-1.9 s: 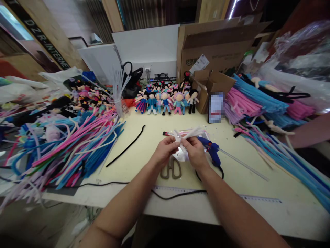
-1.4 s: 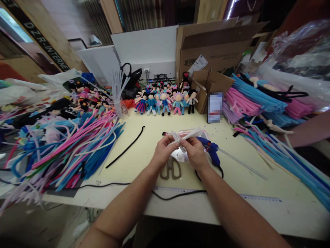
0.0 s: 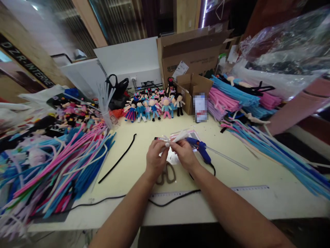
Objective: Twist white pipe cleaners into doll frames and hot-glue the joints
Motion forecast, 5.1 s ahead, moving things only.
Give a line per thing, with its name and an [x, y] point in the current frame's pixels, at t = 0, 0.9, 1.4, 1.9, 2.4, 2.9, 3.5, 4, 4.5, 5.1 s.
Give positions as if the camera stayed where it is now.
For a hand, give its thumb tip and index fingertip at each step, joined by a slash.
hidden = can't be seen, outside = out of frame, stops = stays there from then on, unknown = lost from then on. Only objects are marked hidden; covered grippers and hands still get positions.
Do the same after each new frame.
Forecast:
left hand: [168, 148]/[170, 145] [168, 145]/[169, 151] [169, 147]/[169, 148] [170, 148]/[168, 147] [169, 149]/[170, 147] [160, 141]/[166, 149] [168, 147]/[169, 150] stops

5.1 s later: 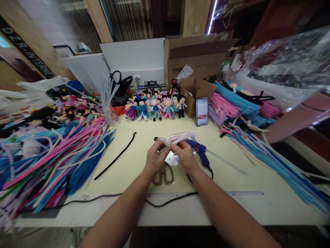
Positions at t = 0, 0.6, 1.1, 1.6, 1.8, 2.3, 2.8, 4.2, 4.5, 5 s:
white pipe cleaner doll frame: [173, 142] [172, 145] [171, 146] [171, 145] [171, 145] [171, 143] [171, 143] [161, 139] stops
left hand: [170, 148]/[169, 146] [160, 140]/[165, 148] [167, 146]/[167, 150] [169, 149]/[169, 147] [169, 149]/[171, 145] [169, 148]/[173, 141] [168, 148]/[172, 143] [160, 142]/[163, 142] stops
right hand: [171, 144]/[171, 142] [171, 147]/[170, 146] [170, 148]/[169, 145] [170, 148]/[170, 145] [171, 147]/[170, 144] [170, 147]/[169, 142] [170, 147]/[169, 144] [209, 162]/[203, 149] [211, 128]/[208, 114] [204, 117]/[203, 105]

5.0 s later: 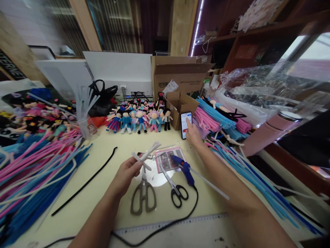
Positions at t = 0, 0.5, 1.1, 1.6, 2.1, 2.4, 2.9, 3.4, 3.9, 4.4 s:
blue hot glue gun: [184, 166] [185, 166] [175, 160] [171, 162] stops
right hand: [189, 131]/[188, 120] [184, 180]/[181, 163] [171, 167]/[171, 163] [166, 168]/[168, 168] stops

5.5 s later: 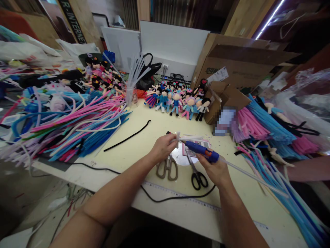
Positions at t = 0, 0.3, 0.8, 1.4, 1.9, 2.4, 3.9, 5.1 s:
blue hot glue gun: [202, 152] [203, 151] [203, 151] [203, 151] [201, 153] [218, 156] stops
black-handled scissors: [196, 174] [196, 174] [196, 174] [196, 174] [196, 174] [196, 174] [186, 164] [190, 163]
right hand: [198, 153]/[197, 153] [198, 153]/[199, 153] [197, 153]/[198, 153] [198, 153]/[198, 153] [196, 155]/[198, 156] [213, 156]/[213, 158] [183, 148]/[181, 141] [188, 147]/[186, 144]

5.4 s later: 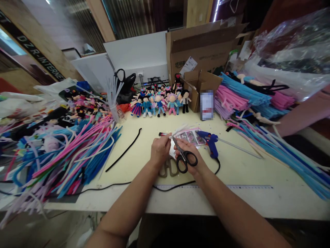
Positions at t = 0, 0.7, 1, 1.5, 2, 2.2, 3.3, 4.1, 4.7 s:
black-handled scissors: [183, 154] [192, 151] [191, 151] [185, 155] [175, 146] [175, 146] [186, 154] [184, 151] [182, 151]
left hand: [170, 140]/[172, 134] [173, 143]/[176, 135] [174, 144]/[177, 136] [167, 137]/[167, 141] [168, 139]/[166, 145] [169, 141]/[169, 142] [168, 141]/[171, 139] [167, 139]/[167, 142] [168, 140]/[168, 142]
right hand: [177, 141]/[176, 140] [184, 139]/[184, 140] [184, 139]/[183, 141] [178, 145]/[175, 138] [176, 147]/[171, 139] [177, 147]/[173, 140] [178, 145]/[175, 140] [180, 143]/[176, 136] [178, 145]/[175, 137]

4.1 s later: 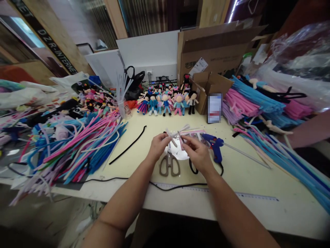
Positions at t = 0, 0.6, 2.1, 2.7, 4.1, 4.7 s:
white pipe cleaner doll frame: [173, 137] [173, 137] [172, 143] [174, 152] [172, 158] [172, 151]
black-handled scissors: [188, 152] [185, 151] [205, 161] hidden hidden hidden
left hand: [171, 138]/[171, 141] [171, 139]/[172, 141] [175, 145]/[174, 142] [172, 152]/[172, 150] [171, 154]/[171, 154] [170, 147]/[171, 147]
right hand: [184, 144]/[181, 136] [182, 145]/[179, 137] [175, 145]/[176, 147] [172, 153]/[173, 153] [170, 156]/[170, 157] [171, 149]/[169, 150]

